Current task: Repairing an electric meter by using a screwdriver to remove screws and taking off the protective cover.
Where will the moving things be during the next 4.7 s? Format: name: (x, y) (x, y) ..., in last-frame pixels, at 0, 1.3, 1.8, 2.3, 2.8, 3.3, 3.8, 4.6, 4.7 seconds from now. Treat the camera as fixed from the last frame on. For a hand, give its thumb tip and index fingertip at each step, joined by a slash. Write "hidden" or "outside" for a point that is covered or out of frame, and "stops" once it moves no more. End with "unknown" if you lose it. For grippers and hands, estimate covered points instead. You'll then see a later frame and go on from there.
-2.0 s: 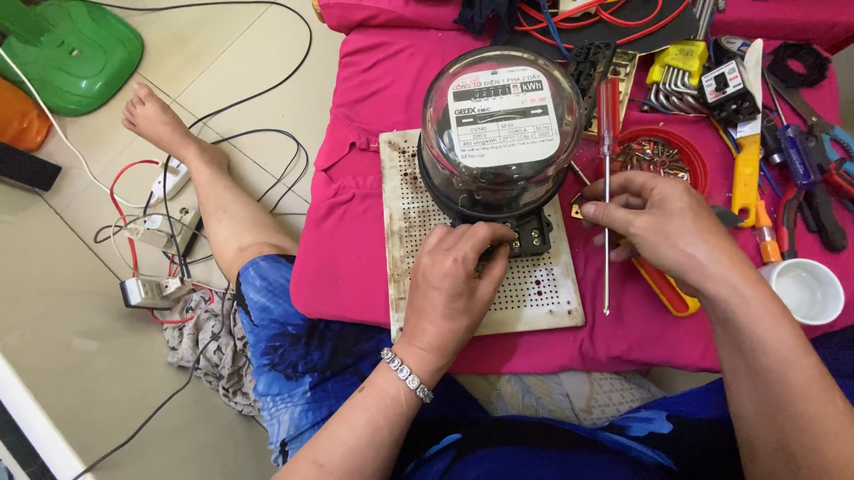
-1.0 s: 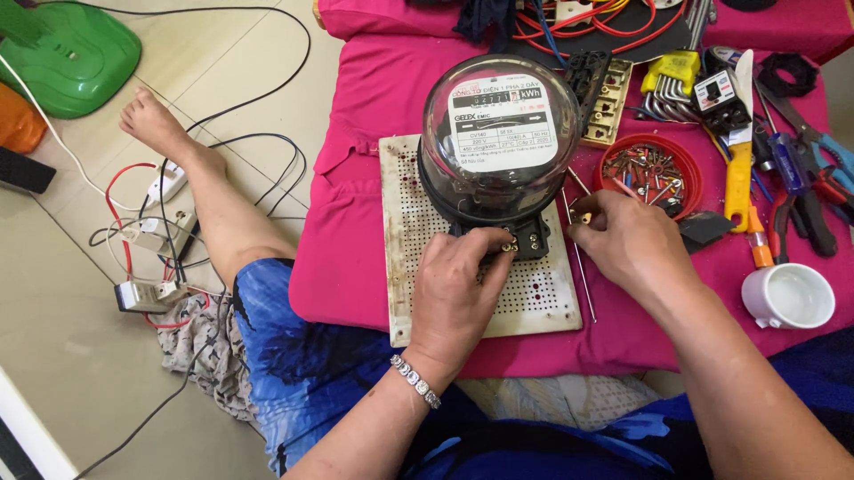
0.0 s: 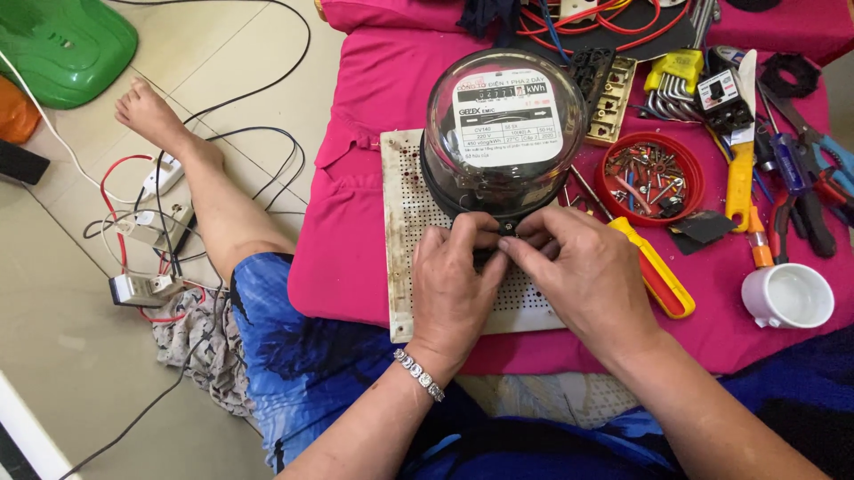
left hand: (502, 254)/(493, 229) (501, 260)/(494, 221) (502, 259)/(495, 222) (501, 259)/(494, 220) (503, 257)/(496, 219) (501, 255)/(494, 217) (503, 258)/(494, 216) (438, 199)/(414, 177) (435, 198)/(419, 177)
right hand: (515, 247)/(525, 241) (514, 251)/(522, 243) (511, 246)/(529, 245) (508, 244)/(524, 247) (512, 244)/(532, 244) (509, 247)/(526, 246) (509, 249)/(520, 248) (551, 245)/(560, 242) (544, 249)/(558, 244)

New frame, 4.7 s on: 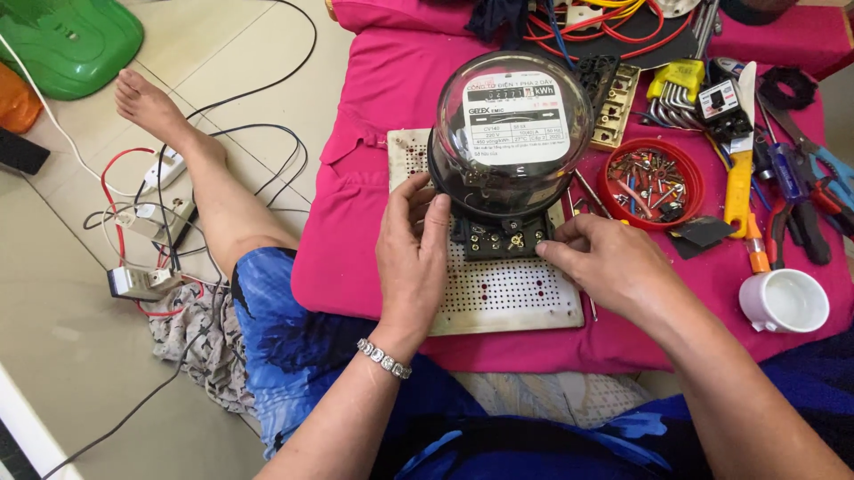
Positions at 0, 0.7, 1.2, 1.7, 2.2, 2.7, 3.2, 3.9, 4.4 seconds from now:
electric meter with glass dome: (511, 144) (511, 144) (511, 144) (509, 145) (507, 137) (470, 130) (481, 160) (488, 154) (487, 156)
left hand: (444, 196)/(427, 176) (465, 215)/(450, 196) (454, 207)/(430, 177) (492, 103)/(429, 97) (483, 101)/(434, 103) (477, 193)/(407, 149) (516, 231)/(405, 129) (507, 226)/(418, 136) (502, 231)/(417, 134)
right hand: (548, 251)/(561, 247) (507, 252)/(527, 252) (602, 209)/(605, 206) (591, 152)/(569, 175) (546, 144)/(554, 118) (518, 167)/(499, 60) (545, 229)/(500, 137) (650, 211)/(642, 207) (652, 219)/(649, 211)

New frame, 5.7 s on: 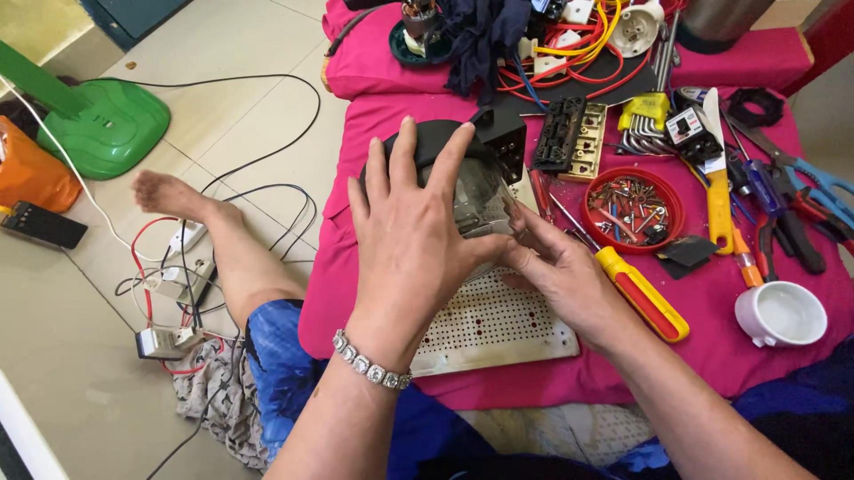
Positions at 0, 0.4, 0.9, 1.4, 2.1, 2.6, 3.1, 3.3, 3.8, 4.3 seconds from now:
long metal screw: hidden hidden hidden hidden (560, 218) (547, 192) (527, 180) (522, 175) (525, 169) hidden
left hand: (505, 249)/(464, 124) (496, 245)/(454, 132) (496, 251)/(454, 137) (494, 254)/(452, 140) (493, 258)/(454, 146) (497, 260)/(456, 148) (497, 261)/(455, 147) (497, 260)/(455, 146) (498, 262)/(459, 147) (500, 263)/(462, 149)
right hand: (504, 249)/(504, 204) (622, 239)/(620, 236) (600, 229)/(594, 224) (585, 238)/(579, 227) (581, 218)/(573, 203) (563, 202)/(559, 196) (538, 197)/(532, 184) (536, 191)/(531, 183) (537, 182)/(535, 176) (537, 176)/(522, 190)

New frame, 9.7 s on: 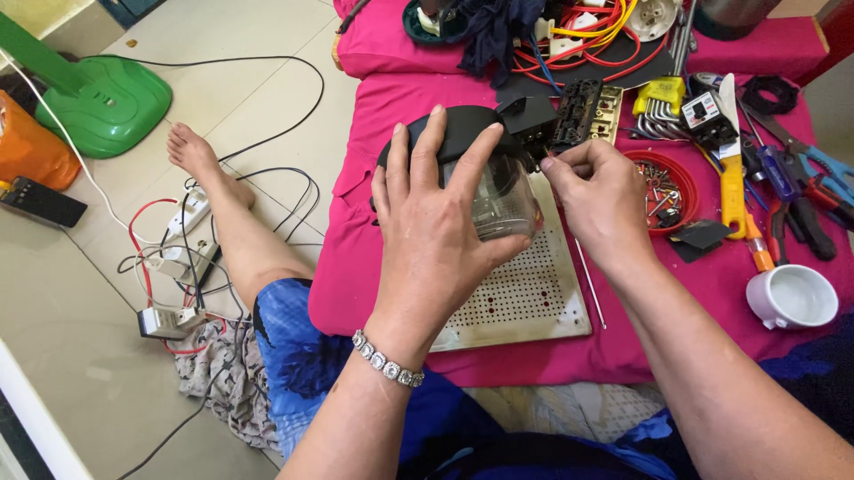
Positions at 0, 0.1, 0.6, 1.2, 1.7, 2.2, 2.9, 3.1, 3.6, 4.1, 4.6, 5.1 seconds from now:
electric meter with glass dome: (463, 173) (463, 173) (464, 174) (461, 171) (466, 169) (478, 181) stops
yellow and red screwdriver: hidden hidden hidden (612, 236) (636, 251) (673, 303) (667, 321) stops
left hand: (521, 247)/(497, 127) (519, 247)/(495, 125) (520, 246)/(495, 126) (519, 240)/(491, 124) (525, 235)/(497, 119) (536, 222)/(508, 101) stops
right hand: (553, 167)/(561, 176) (553, 167)/(561, 175) (566, 157)/(549, 169) (613, 246)/(620, 249) (644, 280)/(673, 268) (671, 338)/(684, 310) (667, 357)/(677, 332) (668, 358)/(675, 334) (671, 360)/(672, 336) (663, 359)/(672, 334) (669, 359)/(663, 339) (670, 354)/(650, 338)

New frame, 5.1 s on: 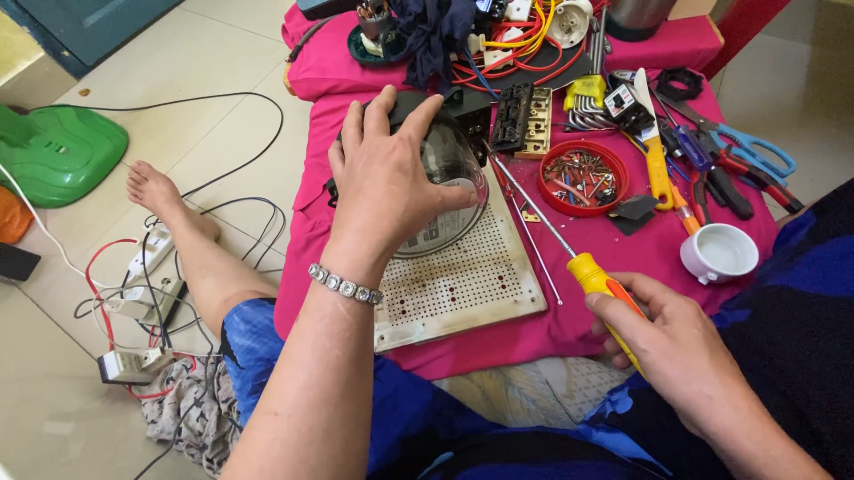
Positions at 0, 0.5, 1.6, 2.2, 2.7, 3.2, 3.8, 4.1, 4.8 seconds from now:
yellow and red screwdriver: (583, 268) (585, 265) (577, 265) (570, 264) (573, 252) (573, 249) (584, 248) (578, 259) (573, 256)
right hand: (599, 303)/(585, 296) (601, 301)/(588, 293) (593, 301)/(591, 298) (579, 303)/(570, 286) (617, 259)/(568, 267) (612, 247)/(563, 268) (583, 284)/(604, 240) (591, 315)/(615, 258) (592, 275)/(570, 286)

